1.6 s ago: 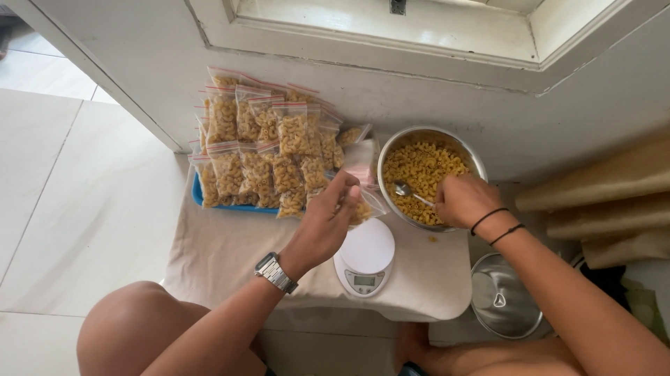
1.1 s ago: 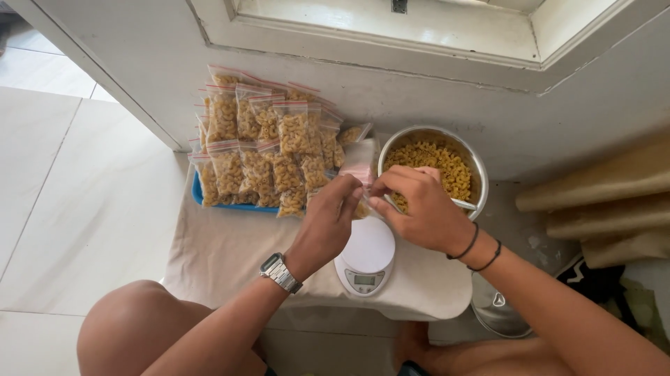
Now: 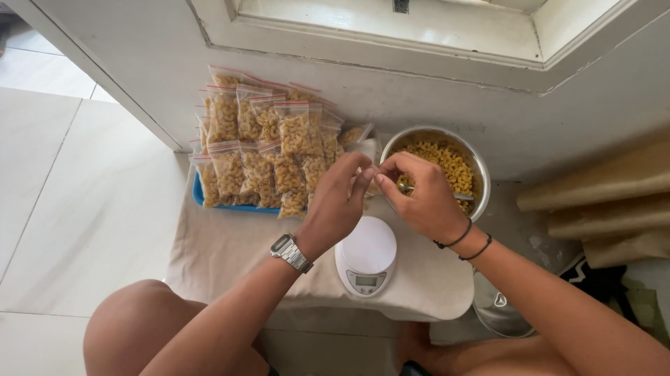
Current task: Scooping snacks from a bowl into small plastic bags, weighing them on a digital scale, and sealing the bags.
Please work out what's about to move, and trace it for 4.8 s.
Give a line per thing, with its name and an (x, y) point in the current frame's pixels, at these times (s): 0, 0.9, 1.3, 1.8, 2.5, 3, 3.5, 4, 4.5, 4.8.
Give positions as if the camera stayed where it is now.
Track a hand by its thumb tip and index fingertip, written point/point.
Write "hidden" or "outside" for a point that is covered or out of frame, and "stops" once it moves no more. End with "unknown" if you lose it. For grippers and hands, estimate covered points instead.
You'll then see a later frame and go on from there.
small clear zip bag: (371, 188) (374, 191) (367, 207) (369, 237) (370, 241) (368, 239) (372, 194) (360, 183) (267, 137) (264, 130)
left hand: (370, 168)/(373, 168) (374, 175)/(378, 173) (373, 221)/(363, 200) (371, 245)/(369, 229) (377, 237)/(373, 214) (357, 237)/(361, 224) (375, 212)/(364, 193) (361, 203)/(348, 190) (270, 153)/(254, 148) (264, 147)/(247, 141)
right hand: (379, 176)/(378, 179) (388, 179)/(386, 183) (394, 179)/(391, 173) (398, 186)/(392, 184) (398, 189)/(393, 186) (397, 192)/(392, 190) (380, 207)/(379, 194) (370, 198)/(366, 166) (370, 203)/(360, 186) (344, 189)/(337, 142)

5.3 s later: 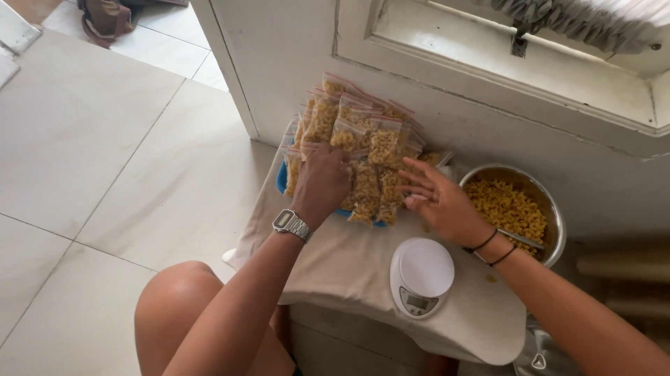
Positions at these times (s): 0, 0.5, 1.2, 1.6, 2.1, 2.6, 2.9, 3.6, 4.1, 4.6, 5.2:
metal spoon: (508, 234) (508, 234) (508, 234) (508, 234) (508, 234) hidden hidden hidden (492, 234) (487, 238) (485, 234)
small clear zip bag: hidden hidden (418, 200) (422, 206) (423, 218) (446, 230) (456, 225) (461, 238) (462, 230) (468, 234) (467, 235)
left hand: (348, 168)/(348, 163) (380, 184)/(376, 185) (406, 212)/(400, 209) (412, 221)/(414, 221) (425, 217)/(417, 219) (445, 222)/(423, 226) (459, 222)/(444, 220) (471, 259)/(476, 225) (473, 250)/(468, 214) (480, 255)/(477, 216) (475, 258)/(474, 221)
right hand: (408, 200)/(404, 156) (423, 202)/(421, 189) (427, 201)/(433, 206) (430, 209)/(435, 211) (430, 227)/(436, 230) (462, 232)/(450, 235) (453, 245)/(463, 235) (472, 243)/(476, 237) (513, 241)/(508, 239) (506, 244)/(505, 247) (498, 243)/(498, 244)

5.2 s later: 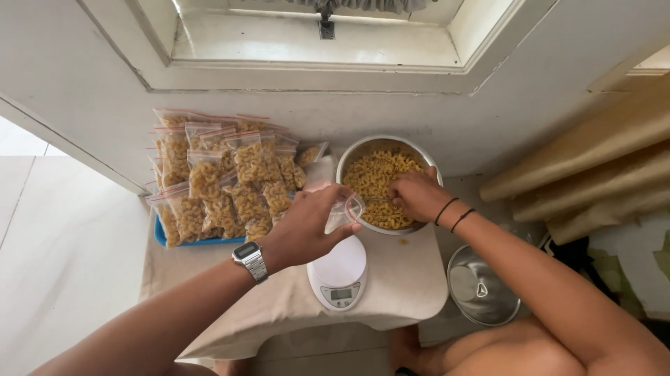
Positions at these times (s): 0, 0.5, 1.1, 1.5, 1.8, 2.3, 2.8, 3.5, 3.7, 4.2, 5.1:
metal spoon: (380, 198) (404, 166) (386, 190) (384, 193) (384, 194) (382, 193) (368, 200) (386, 187) (387, 189) (382, 181) (377, 188)
small clear zip bag: (345, 210) (338, 209) (342, 214) (338, 213) (338, 214) (336, 214) (330, 209) stops
left hand: (356, 228)/(349, 195) (351, 226)/(343, 192) (353, 229)/(346, 196) (348, 227)/(340, 200) (346, 228)/(339, 201) (346, 226)/(337, 203) (339, 221)/(325, 200) (343, 215)/(329, 197) stops
right hand: (397, 201)/(398, 202) (425, 190)/(419, 165) (411, 192)/(404, 192) (408, 193)/(399, 194) (406, 193)/(399, 194) (405, 192)/(398, 194) (398, 201)/(389, 202) (415, 195)/(404, 189) (410, 198)/(398, 194) (416, 184)/(400, 185) (405, 194)/(392, 191)

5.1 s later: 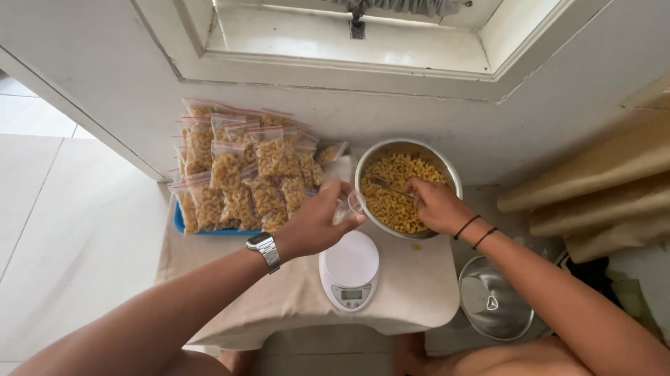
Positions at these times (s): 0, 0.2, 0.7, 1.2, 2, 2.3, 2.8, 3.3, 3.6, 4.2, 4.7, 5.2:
metal spoon: (394, 189) (393, 190) (397, 181) (378, 185) (399, 192) (397, 190) (385, 191) (386, 182) (394, 193) (394, 188) (379, 191) (402, 192)
right hand: (422, 197)/(408, 193) (421, 195)/(407, 193) (427, 191)/(411, 188) (415, 200)/(399, 194) (425, 197)/(414, 195) (427, 195)/(413, 193) (420, 198)/(405, 196) (423, 193)/(408, 188) (423, 204)/(411, 197) (424, 193)/(411, 193) (417, 203)/(399, 197) (432, 207)/(419, 195)

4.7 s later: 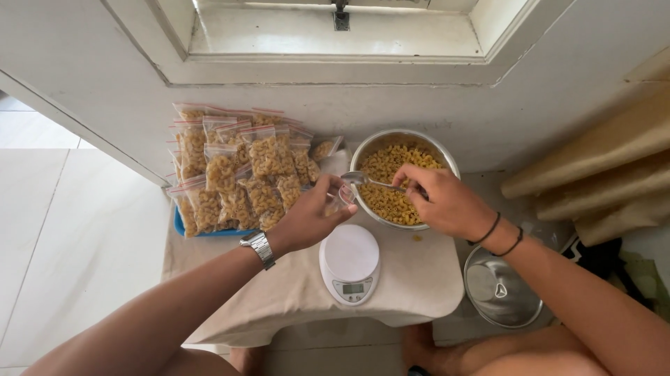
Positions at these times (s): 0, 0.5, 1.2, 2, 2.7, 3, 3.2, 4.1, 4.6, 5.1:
metal spoon: (376, 183) (403, 183) (421, 179) (407, 189) (404, 184) (401, 178) (390, 184) (381, 200) (404, 185) (397, 188)
right hand: (415, 193)/(396, 188) (433, 197)/(419, 185) (433, 197)/(433, 185) (427, 191)/(420, 192) (432, 186)/(424, 188) (435, 183)/(423, 184) (428, 189)/(414, 188) (409, 199)/(396, 197) (434, 188)/(421, 188) (429, 191)/(415, 192)

